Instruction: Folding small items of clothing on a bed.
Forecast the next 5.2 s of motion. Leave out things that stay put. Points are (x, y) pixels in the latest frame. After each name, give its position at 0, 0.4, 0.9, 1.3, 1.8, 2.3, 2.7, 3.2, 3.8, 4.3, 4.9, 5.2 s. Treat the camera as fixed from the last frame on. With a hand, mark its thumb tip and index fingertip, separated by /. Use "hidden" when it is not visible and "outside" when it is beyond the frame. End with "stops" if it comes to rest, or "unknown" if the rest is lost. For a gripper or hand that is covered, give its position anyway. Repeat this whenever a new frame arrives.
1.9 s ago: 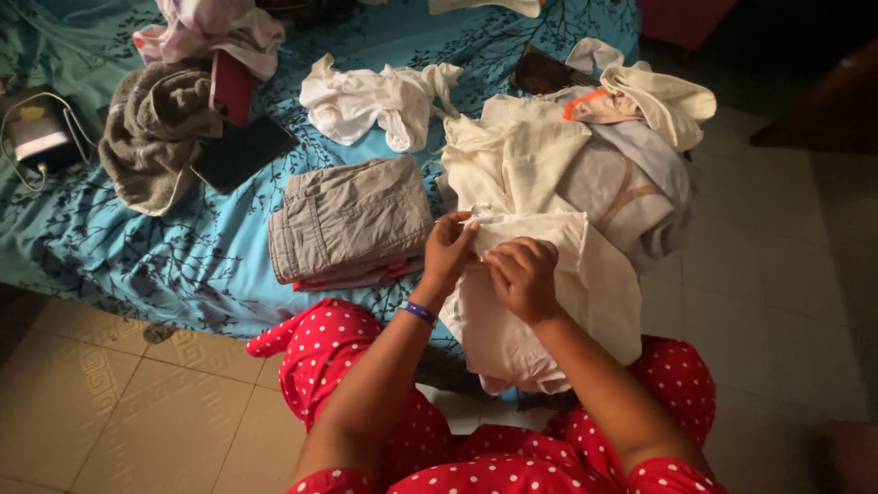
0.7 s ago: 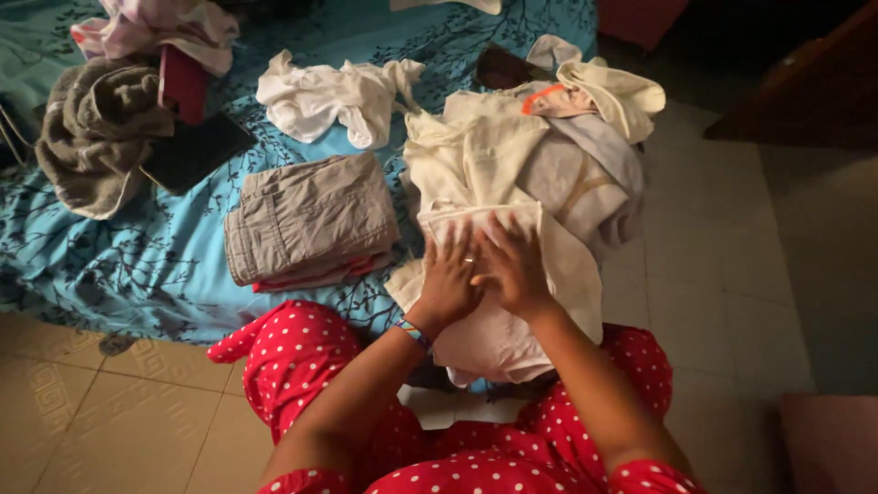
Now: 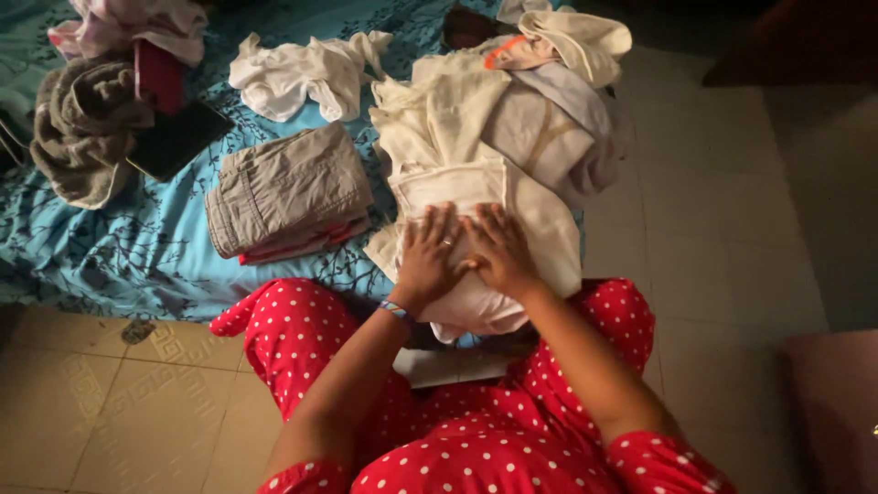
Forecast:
white baby bodysuit: (460, 247) (473, 248) (474, 246) (482, 244) (493, 241) (493, 208) (487, 217) (485, 207) (495, 210) (483, 207) (488, 206) (490, 205)
left hand: (474, 265)/(462, 216) (465, 280)/(444, 229) (440, 278)/(424, 237) (431, 196)/(396, 175) (436, 188)/(428, 178) (472, 166)/(453, 123) (467, 235)/(454, 185) (443, 297)/(428, 243) (456, 280)/(450, 250) (481, 247)/(476, 203) (472, 195)/(452, 140) (475, 236)/(478, 198)
right hand: (470, 256)/(469, 221) (515, 265)/(528, 233) (541, 273)/(547, 257) (525, 197)/(540, 172) (552, 198)/(560, 192) (542, 170)/(560, 146) (483, 222)/(490, 183) (515, 292)/(519, 261) (511, 293)/(512, 264) (468, 237)/(486, 185) (487, 174)/(505, 130) (482, 209)/(492, 170)

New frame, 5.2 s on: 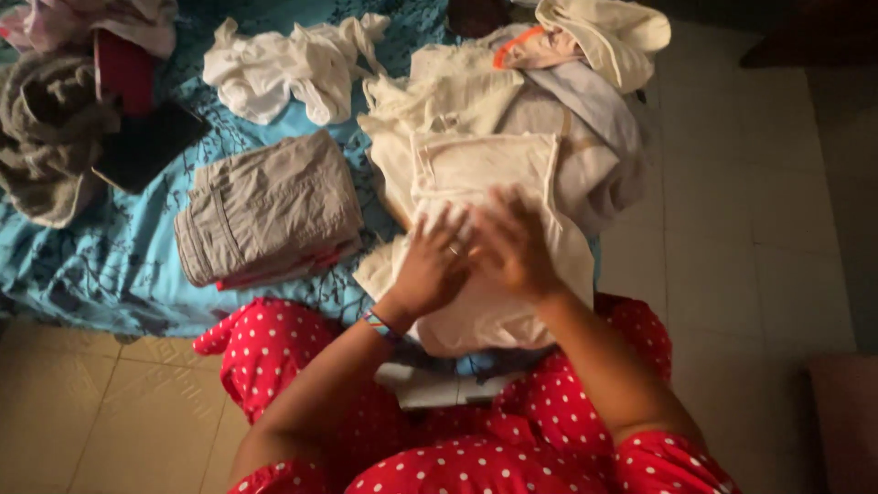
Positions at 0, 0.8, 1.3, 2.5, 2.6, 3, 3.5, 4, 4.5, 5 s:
white baby bodysuit: (483, 239) (480, 225) (482, 230) (488, 236) (487, 236) (488, 243) (487, 271) (489, 245) (488, 242) (486, 238)
left hand: (467, 268)/(470, 228) (418, 283)/(413, 279) (438, 280)/(418, 260) (463, 235)/(444, 173) (463, 234)/(444, 173) (463, 237)/(444, 176) (478, 316)/(473, 269) (475, 313)/(477, 268) (490, 318)/(475, 262) (417, 238)/(411, 233)
right hand: (474, 245)/(486, 203) (533, 279)/(554, 255) (527, 280)/(536, 262) (468, 220)/(479, 174) (468, 219)/(478, 173) (472, 224)/(481, 181) (489, 300)/(480, 261) (463, 320)/(474, 267) (471, 336)/(489, 277) (515, 317)/(522, 288)

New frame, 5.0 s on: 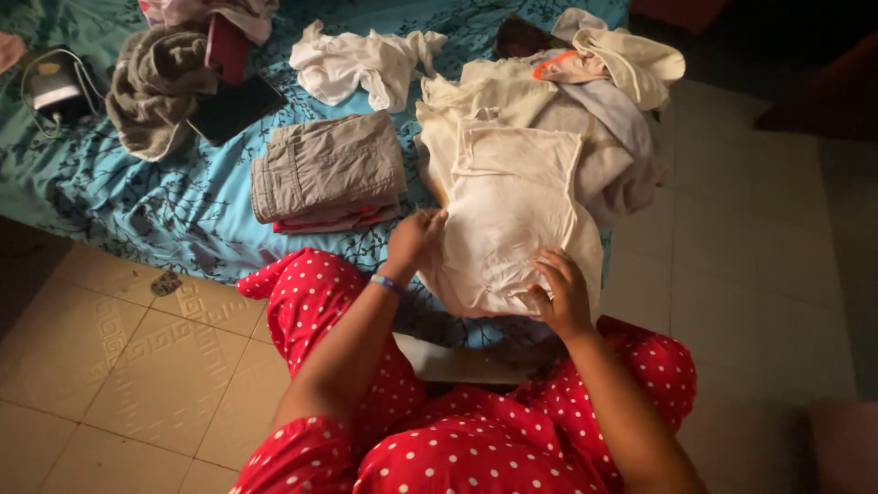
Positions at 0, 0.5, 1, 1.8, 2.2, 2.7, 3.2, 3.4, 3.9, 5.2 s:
left hand: (445, 216)/(440, 215) (443, 209)/(442, 200) (450, 216)/(449, 211) (516, 307)/(499, 280) (474, 266)/(448, 217) (490, 280)/(482, 231) (463, 253)/(437, 214) (470, 254)/(451, 215) (464, 283)/(451, 240) (448, 282)/(450, 278)
right hand: (528, 285)/(536, 262) (522, 282)/(531, 265) (473, 296)/(476, 264) (499, 284)/(514, 246) (521, 288)/(541, 258) (493, 285)/(511, 248) (519, 279)/(531, 260) (517, 283)/(531, 263) (523, 284)/(536, 264) (552, 310)/(543, 299)

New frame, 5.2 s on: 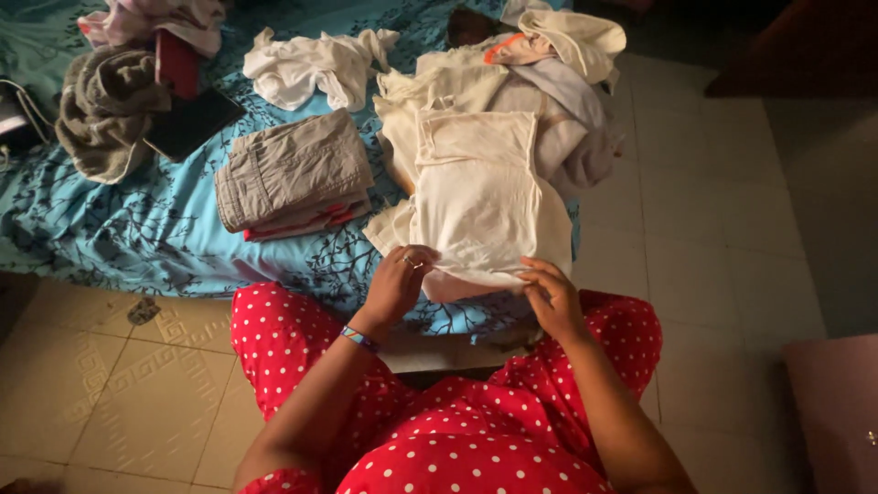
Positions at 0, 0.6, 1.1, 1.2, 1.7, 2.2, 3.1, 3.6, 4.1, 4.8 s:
white baby bodysuit: (476, 202) (483, 213) (487, 220) (489, 226) (484, 248) (482, 238) (472, 256) (462, 233) (469, 236) (472, 246)
left hand: (427, 268)/(429, 263) (428, 269)/(431, 260) (438, 266)/(432, 256) (431, 273)/(431, 264) (429, 299)/(425, 308) (431, 278)/(424, 262) (461, 235)/(454, 193) (469, 227)/(474, 193) (474, 231)/(463, 180) (456, 221)/(423, 176)
right hand: (532, 286)/(523, 275) (547, 291)/(545, 280) (546, 297)/(544, 286) (552, 301)/(548, 290) (532, 318)/(531, 314) (531, 315)/(529, 302) (473, 230)/(481, 188) (455, 230)/(462, 183) (460, 233)/(472, 184) (492, 223)/(517, 181)

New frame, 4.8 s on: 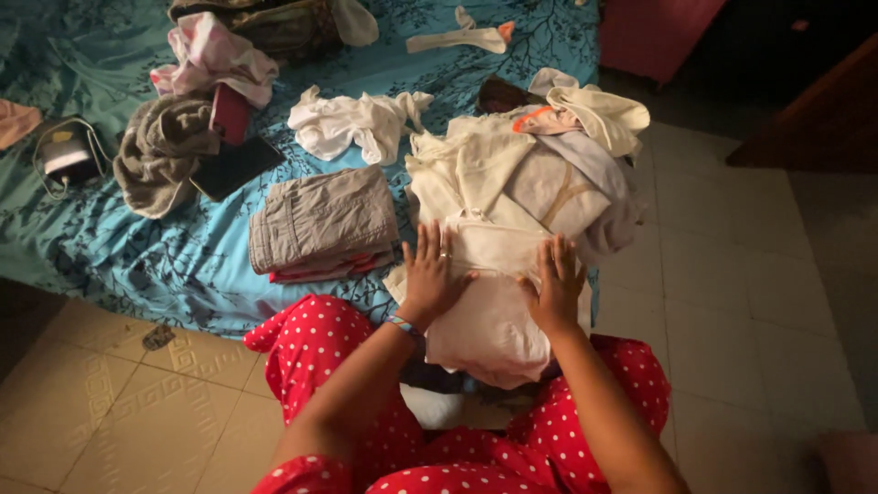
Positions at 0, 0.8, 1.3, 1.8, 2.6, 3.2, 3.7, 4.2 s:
white baby bodysuit: (491, 302) (496, 306) (493, 291) (494, 294) (493, 300) (495, 283) stops
left hand: (477, 275)/(447, 229) (494, 307)/(491, 259) (493, 294)/(484, 249) (481, 295)/(464, 255) (481, 308)/(468, 257) (491, 266)/(471, 213) (492, 267)/(476, 218) (472, 284)/(454, 238)
right hand: (513, 280)/(540, 241) (487, 307)/(500, 265) (490, 294)/(505, 255) (494, 297)/(515, 258) (505, 284)/(529, 248) (520, 247)/(551, 213) (525, 249)/(546, 217) (495, 299)/(500, 264)

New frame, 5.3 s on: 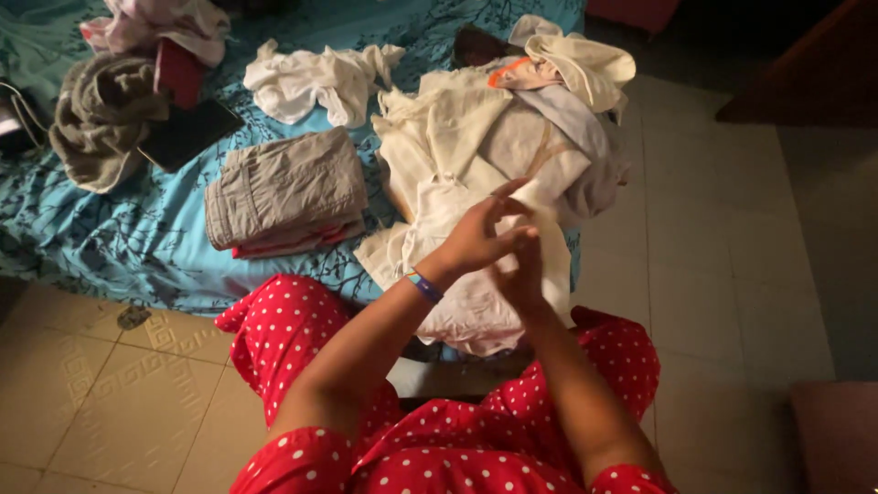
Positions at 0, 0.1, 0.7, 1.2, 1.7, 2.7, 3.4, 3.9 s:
left hand: (518, 228)/(515, 191) (521, 222)/(518, 178) (519, 255)/(514, 200) (427, 232)/(442, 222) (423, 215)/(429, 208) (449, 203)/(448, 193) (437, 194)/(424, 175) (488, 247)/(473, 197)
right hand: (485, 264)/(491, 245) (531, 248)/(552, 223) (602, 263)/(600, 245) (599, 247)/(606, 230) (465, 261)/(466, 253) (528, 242)/(539, 235) (528, 214)/(540, 220) (529, 208)/(536, 202)

